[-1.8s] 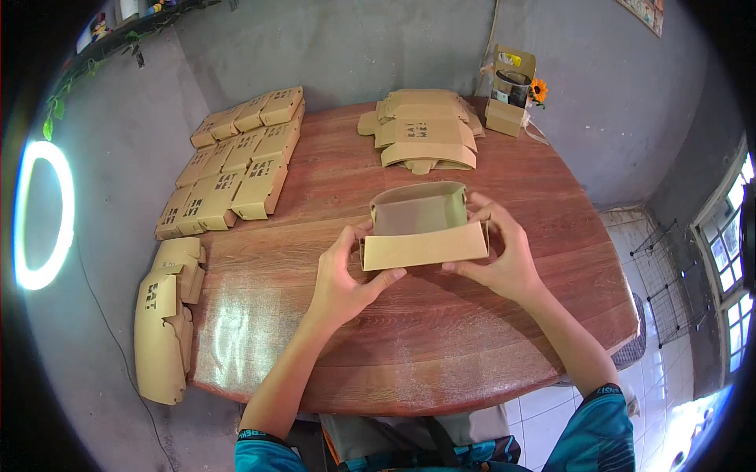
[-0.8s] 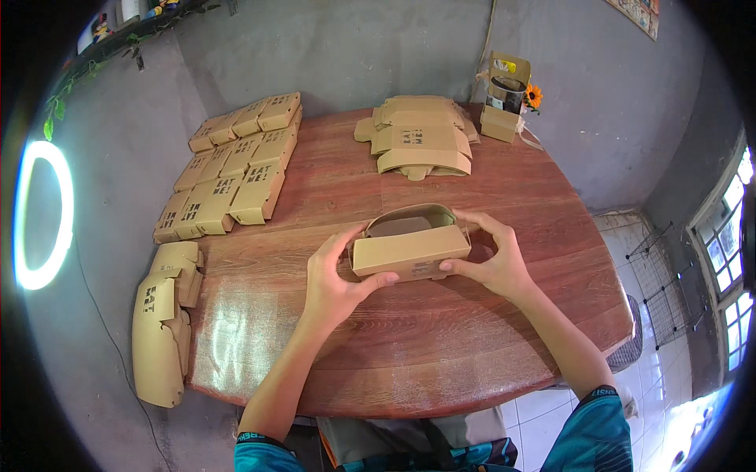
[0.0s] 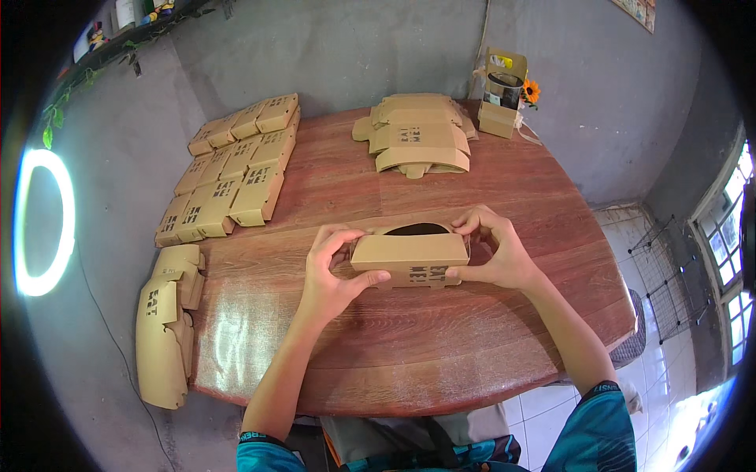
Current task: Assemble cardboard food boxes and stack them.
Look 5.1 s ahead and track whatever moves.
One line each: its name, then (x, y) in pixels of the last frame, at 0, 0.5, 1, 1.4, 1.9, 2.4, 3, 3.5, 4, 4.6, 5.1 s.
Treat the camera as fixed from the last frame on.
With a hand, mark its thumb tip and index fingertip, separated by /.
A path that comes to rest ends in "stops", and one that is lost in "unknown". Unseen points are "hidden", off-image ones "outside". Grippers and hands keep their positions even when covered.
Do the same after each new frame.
brown cardboard food box: (410, 255) (414, 261) (411, 263) (412, 265) (427, 257) (255, 152) (183, 171) (191, 164) stops
left hand: (388, 275)/(366, 235) (391, 278)/(376, 234) (388, 272)/(377, 234) (389, 271)/(372, 226) (397, 295)/(394, 240) (253, 201)/(224, 178) (187, 184)/(168, 181) (192, 180)/(173, 175) (194, 180)/(171, 166) (378, 155)/(375, 136) (426, 175)/(433, 148)
right hand: (449, 274)/(461, 237) (452, 284)/(460, 247) (445, 273)/(446, 228) (451, 259)/(462, 217) (462, 233)/(467, 232) (473, 230)/(483, 212) (485, 233)/(492, 216) (483, 235)/(490, 223) (479, 243)/(485, 226) (463, 246)/(468, 224) (451, 243)/(457, 221)

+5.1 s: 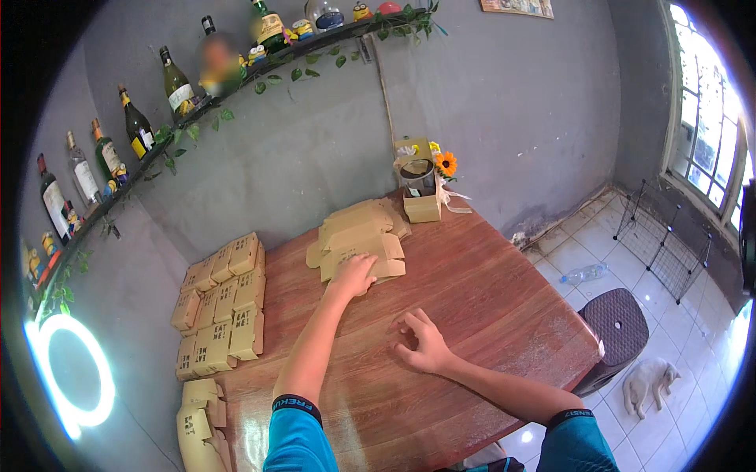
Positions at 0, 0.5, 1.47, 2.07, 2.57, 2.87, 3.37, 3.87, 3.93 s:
brown cardboard food box: (360, 242) (360, 234) (341, 373) (317, 363) (327, 373) (329, 378) (337, 392) stops
left hand: (375, 282)/(374, 256) (356, 257)/(357, 255) (295, 400)/(281, 386) (350, 370)/(348, 353) (358, 377)/(359, 364) (359, 385)/(358, 365) (355, 396)/(345, 359) (359, 401)/(355, 368) (356, 399)/(353, 368)
right hand: (396, 346)/(397, 326) (393, 343)/(396, 325) (399, 352)/(386, 347) (369, 372)/(360, 337) (376, 380)/(358, 359) (373, 385)/(359, 370) (374, 391)/(363, 381) (371, 387)/(355, 378) (372, 387)/(353, 380)

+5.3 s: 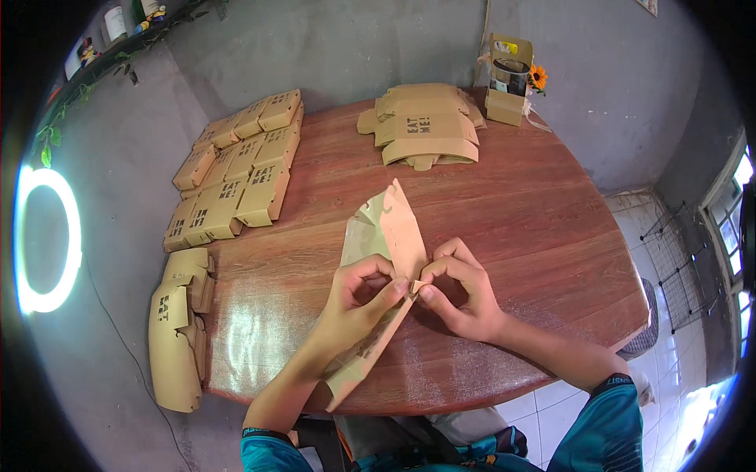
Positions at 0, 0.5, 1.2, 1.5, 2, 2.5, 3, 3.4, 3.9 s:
brown cardboard food box: (380, 277) (388, 279) (382, 267) (386, 263) (366, 255) (370, 260) stops
left hand: (405, 283)/(405, 287) (407, 288)/(407, 292) (404, 289)/(401, 275) (412, 327)/(416, 273) (405, 293)/(409, 269) (420, 307)/(417, 288) (411, 298)/(407, 284) (406, 288)/(404, 288) (409, 292)/(404, 293)
right hand: (418, 291)/(423, 283) (426, 284)/(434, 281) (416, 292)/(422, 277) (410, 301)/(436, 253) (415, 285)/(415, 249) (425, 287)/(424, 259) (429, 287)/(426, 281) (428, 291)/(425, 290) (433, 296)/(423, 292)

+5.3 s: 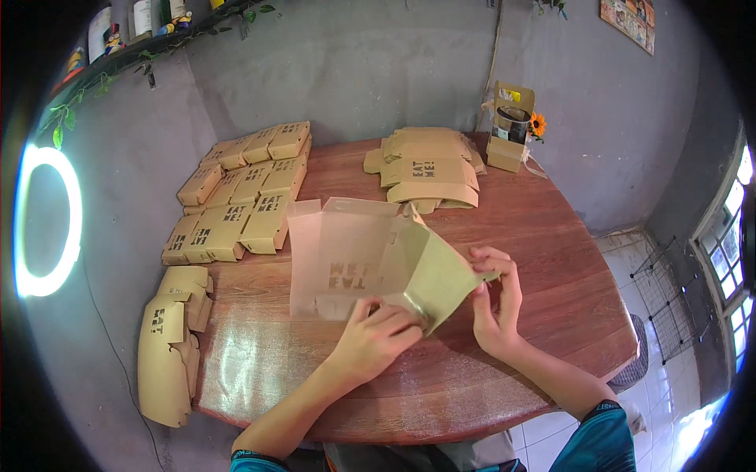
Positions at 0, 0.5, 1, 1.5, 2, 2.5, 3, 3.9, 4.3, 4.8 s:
brown cardboard food box: (387, 262) (386, 274) (393, 270) (381, 277) (381, 280) (380, 276) (377, 286) (378, 299) (373, 301) (371, 301)
left hand: (400, 336)/(412, 335) (404, 325)/(412, 311) (408, 324)/(409, 321) (413, 327)/(419, 313) (412, 328)/(418, 316) (411, 326)/(410, 313) (422, 338)/(415, 317) (409, 345)/(414, 329) (394, 336)/(398, 320) (385, 336)/(392, 324)
right hand: (469, 285)/(478, 255) (434, 330)/(435, 329) (423, 338)/(428, 331) (427, 329)/(433, 328) (427, 329)/(433, 328) (421, 334)/(423, 322) (415, 332)/(433, 286) (437, 329)/(432, 317) (435, 335)/(427, 336) (435, 336)/(428, 334)

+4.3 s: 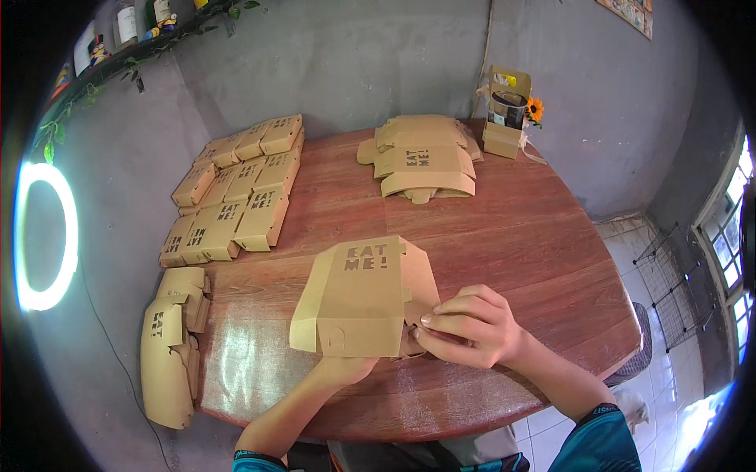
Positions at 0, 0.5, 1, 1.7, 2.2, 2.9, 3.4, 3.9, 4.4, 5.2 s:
brown cardboard food box: (366, 297) (365, 297) (371, 300) (360, 272) (390, 265) (383, 266) (366, 278) (369, 286) (368, 301) (368, 290)
left hand: (390, 331)/(393, 315) (382, 331)/(389, 319) (387, 342)/(388, 315) (405, 334)/(406, 314) (403, 340)/(404, 327) (400, 325)/(403, 308) (385, 301)/(389, 288) (406, 319)/(396, 306) (396, 330)/(385, 308) (406, 330)/(401, 323)
right hand: (430, 332)/(422, 334) (431, 332)/(423, 331) (426, 326)/(434, 319) (415, 344)/(420, 322) (399, 371)/(426, 336) (431, 317)/(436, 305) (425, 312)/(427, 304) (420, 317)/(432, 315) (427, 323)/(434, 321) (419, 320)/(431, 320)

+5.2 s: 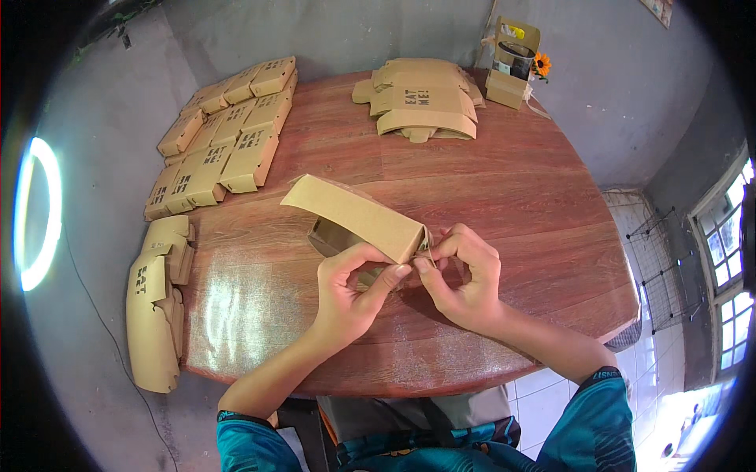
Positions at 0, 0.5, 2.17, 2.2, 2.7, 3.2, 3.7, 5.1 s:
brown cardboard food box: (360, 224) (350, 231) (334, 229) (334, 228) (306, 230) (350, 212) (364, 205) (372, 196)
left hand: (401, 271)/(396, 262) (395, 266)/(395, 250) (381, 256)/(372, 231) (380, 254)/(371, 231) (387, 260)/(388, 239) (370, 259)/(381, 243) (384, 255)/(380, 236) (410, 249)/(408, 246)
right hand: (416, 260)/(430, 260) (416, 261)/(428, 246) (401, 285)/(398, 255) (401, 286)/(398, 255) (402, 289)/(395, 272) (428, 260)/(444, 212) (436, 204)/(426, 230) (419, 241)/(422, 249)

